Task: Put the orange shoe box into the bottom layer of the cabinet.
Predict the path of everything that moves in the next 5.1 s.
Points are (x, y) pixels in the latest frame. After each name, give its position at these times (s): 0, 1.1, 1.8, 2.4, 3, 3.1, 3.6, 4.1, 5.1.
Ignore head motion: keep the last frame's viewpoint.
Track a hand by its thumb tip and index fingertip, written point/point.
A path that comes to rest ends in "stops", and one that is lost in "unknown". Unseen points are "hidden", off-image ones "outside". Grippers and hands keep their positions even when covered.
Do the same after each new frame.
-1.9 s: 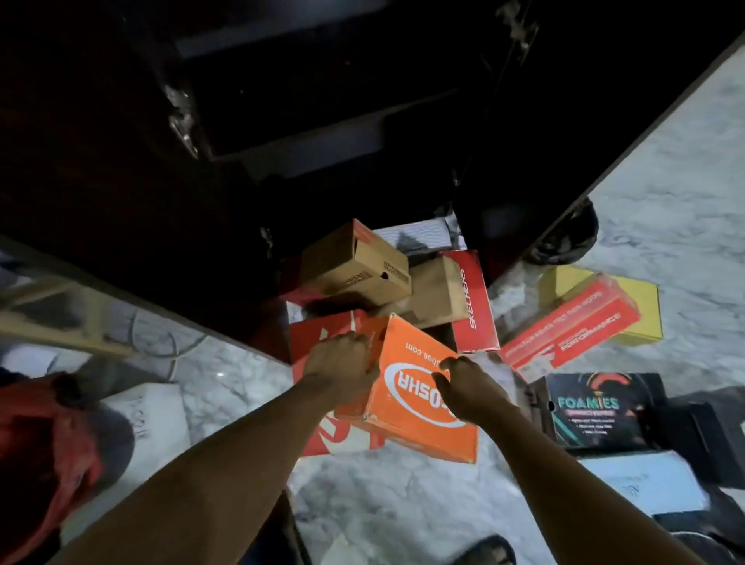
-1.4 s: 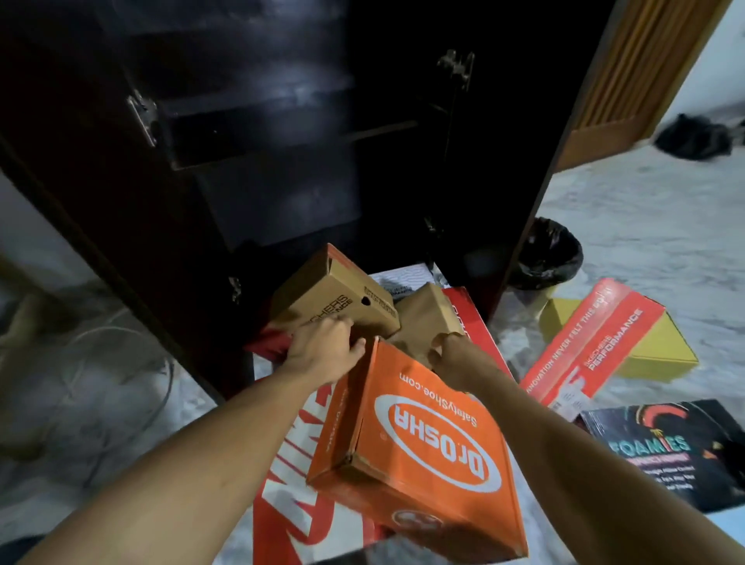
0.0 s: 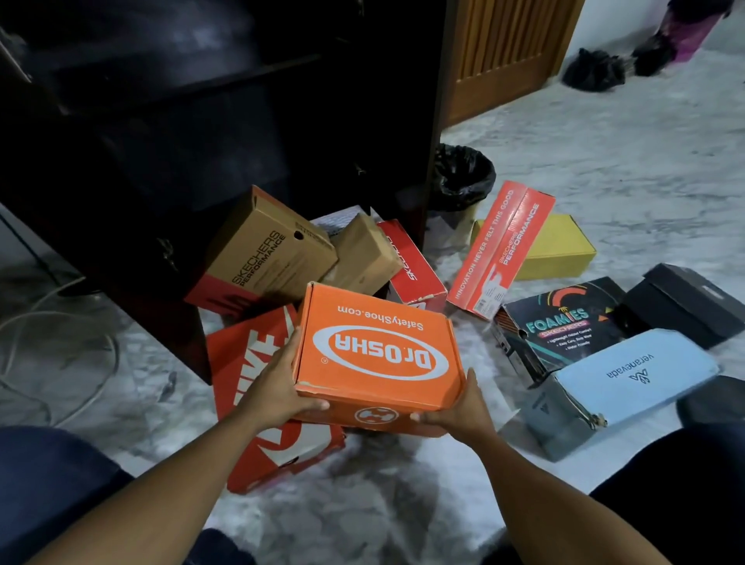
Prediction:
orange Dr. Osha shoe box: (375, 359) (300, 323) (212, 141) (204, 117) (198, 126) (195, 126) (218, 122) (214, 116) (193, 174)
left hand: (334, 406)/(301, 322) (259, 368)/(198, 285) (203, 204)/(159, 162) (194, 163)/(145, 143) (187, 162)/(130, 152) (183, 161)/(126, 150) (202, 152)/(153, 141) (211, 152)/(159, 136) (198, 211)/(150, 209)
right hand: (409, 414)/(459, 365) (379, 340)/(432, 260) (312, 149)/(331, 86) (272, 133)/(287, 98) (267, 137)/(292, 102) (266, 135)/(293, 101) (279, 132)/(297, 103) (282, 134)/(295, 100) (274, 189)/(273, 170)

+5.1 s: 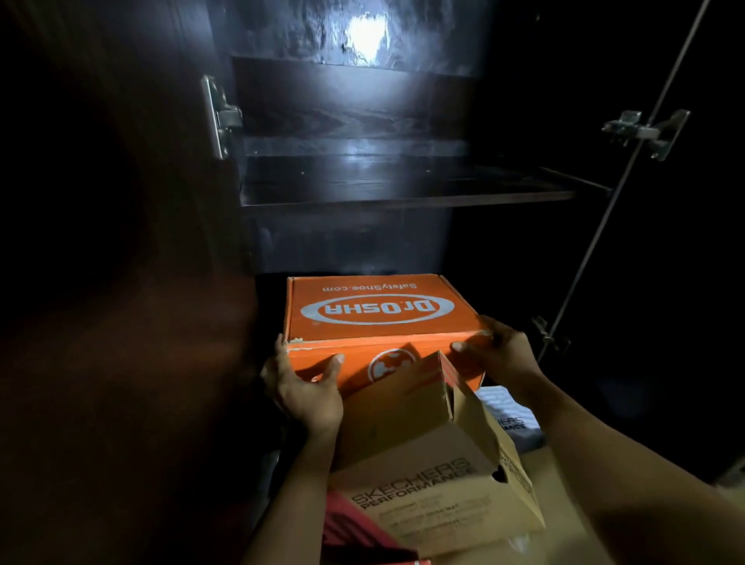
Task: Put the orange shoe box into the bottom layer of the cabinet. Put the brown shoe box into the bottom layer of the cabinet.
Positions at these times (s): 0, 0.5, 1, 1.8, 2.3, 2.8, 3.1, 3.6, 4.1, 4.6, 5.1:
orange Dr. Osha shoe box: (378, 326) (367, 337) (360, 326) (347, 326) (349, 323) (359, 362) stops
brown Skechers shoe box with red end: (428, 466) (428, 466) (428, 466) (428, 466) (428, 466) (428, 466) (392, 452) (437, 398) (465, 349) (381, 327) (351, 301)
left hand: (343, 358)/(283, 337) (322, 356)/(275, 347) (332, 327)/(299, 337) (362, 336)/(321, 333) (398, 336)/(339, 317) (380, 498)/(288, 458) (371, 513)/(285, 490) (398, 457)/(308, 395) (439, 423)/(351, 343) (363, 352)/(292, 335) (338, 310)/(286, 335)
right hand: (456, 354)/(463, 325) (453, 343)/(453, 322) (433, 328)/(423, 313) (429, 321)/(423, 311) (531, 329)/(537, 298) (467, 499)/(507, 412) (465, 525)/(500, 432) (528, 431)/(576, 391) (533, 404)/(571, 346) (443, 329)/(458, 309) (405, 321)/(434, 301)

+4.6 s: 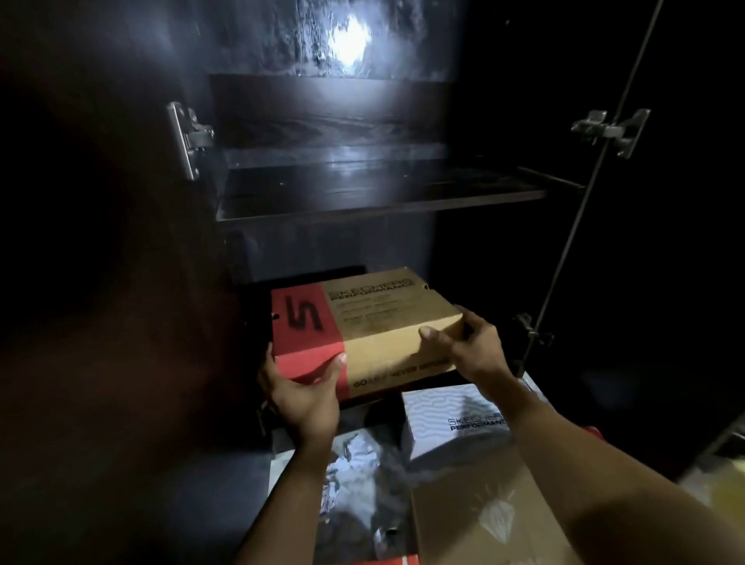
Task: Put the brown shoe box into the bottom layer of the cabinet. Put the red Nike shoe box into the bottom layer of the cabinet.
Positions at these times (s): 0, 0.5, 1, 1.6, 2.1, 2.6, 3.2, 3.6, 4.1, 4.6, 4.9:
brown Skechers shoe box with red end: (363, 330) (336, 306) (328, 291) stops
red Nike shoe box: (384, 560) (384, 560) (384, 560) (384, 560) (384, 560) (384, 560) outside outside outside outside outside
left hand: (344, 356)/(276, 341) (319, 315)/(272, 342) (323, 320)/(267, 317) (370, 363)/(312, 344) outside/(304, 544) outside outside outside outside outside outside
right hand: (421, 329)/(438, 309) (388, 323)/(417, 302) (381, 323)/(383, 290) (419, 338)/(431, 301) outside/(541, 487) outside outside outside outside outside outside

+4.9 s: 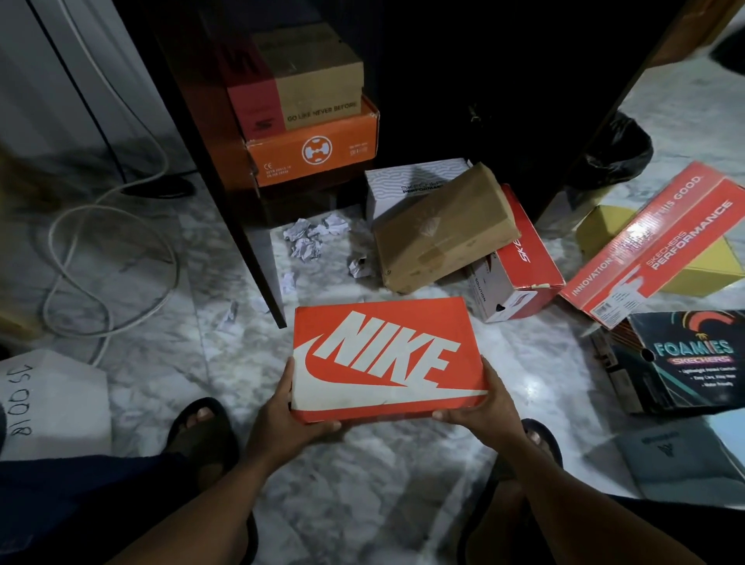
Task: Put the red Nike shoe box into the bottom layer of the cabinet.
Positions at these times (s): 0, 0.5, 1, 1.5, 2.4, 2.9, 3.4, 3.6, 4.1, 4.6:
red Nike shoe box: (387, 359) (395, 348) (430, 97) (355, 48) (313, 21) (295, 22) (297, 19) (290, 24) stops
left hand: (341, 424)/(295, 356) (352, 404)/(302, 334) (364, 155)/(287, 85) (318, 77)/(249, 48) (274, 42)/(231, 52) (268, 44)/(218, 14) (274, 42)/(221, 13) (294, 37)/(241, 4) (441, 6)/outside (474, 114)/(441, 58)
right hand: (433, 416)/(463, 360) (453, 398)/(494, 338) (523, 166)/(580, 98) (410, 86)/(452, 46) (358, 29)/(393, 23) (333, 30)/(368, 16) (337, 53)/(359, 21) (364, 52)/(378, 18) (538, 43)/outside (534, 118)/(549, 63)

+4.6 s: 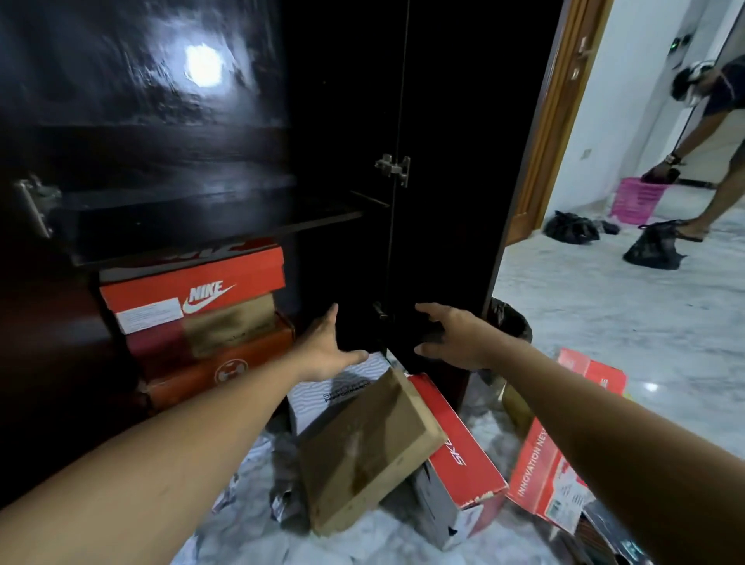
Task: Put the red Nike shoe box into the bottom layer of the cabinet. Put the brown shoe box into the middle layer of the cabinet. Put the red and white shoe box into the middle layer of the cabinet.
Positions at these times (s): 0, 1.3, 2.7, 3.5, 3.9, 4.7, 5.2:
plain brown shoe box with diamond logo: (367, 448) (352, 406) (328, 193) (331, 179) (333, 181) (345, 194) (345, 194)
red and white Skechers Arch Fit box: (454, 464) (454, 464) (454, 464) (454, 464) (454, 464) (454, 464) (431, 448)
left hand: (367, 349)/(332, 302) (337, 481)/(303, 450) (344, 217)/(300, 188) (329, 213)/(317, 177) (337, 212)/(320, 179) (378, 390)/(368, 363) (402, 424)/(403, 374)
right hand: (418, 351)/(418, 303) (382, 429)/(394, 361) (346, 208)/(355, 194) (350, 184)/(351, 182) (351, 184)/(353, 184) (427, 411)/(451, 400) (428, 474)/(451, 428)

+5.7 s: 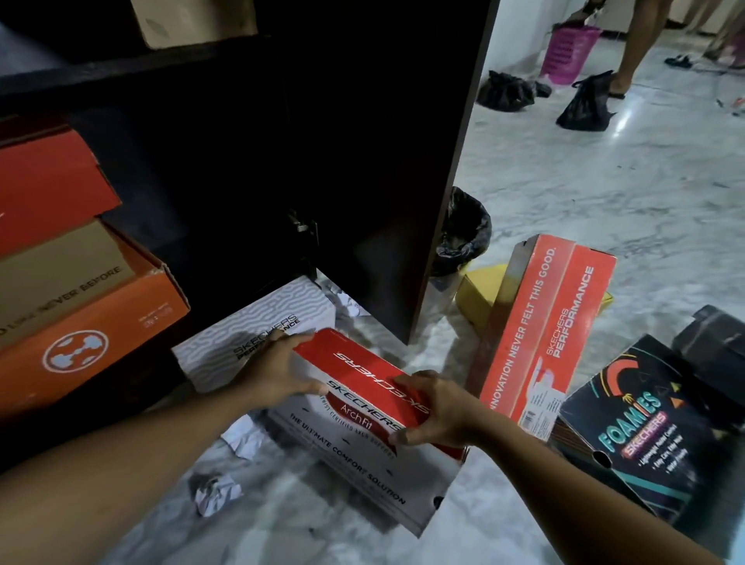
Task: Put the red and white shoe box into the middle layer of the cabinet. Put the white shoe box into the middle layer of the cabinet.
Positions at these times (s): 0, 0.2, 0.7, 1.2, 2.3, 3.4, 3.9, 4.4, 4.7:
red and white Skechers Arch Fit box: (370, 422) (356, 421) (339, 422) (339, 410) outside outside outside hidden hidden
left hand: (329, 390)/(313, 330) (319, 396)/(295, 342) (290, 388)/(252, 367) (282, 459)/(250, 378) outside outside (207, 123)/(172, 77) (214, 336)/(169, 339) (219, 338)/(190, 349)
right hand: (392, 438)/(394, 374) (374, 429)/(378, 373) (391, 413)/(442, 376) (383, 480)/(416, 412) outside outside (268, 93)/(281, 71) (296, 291)/(307, 273) (290, 303)/(302, 281)

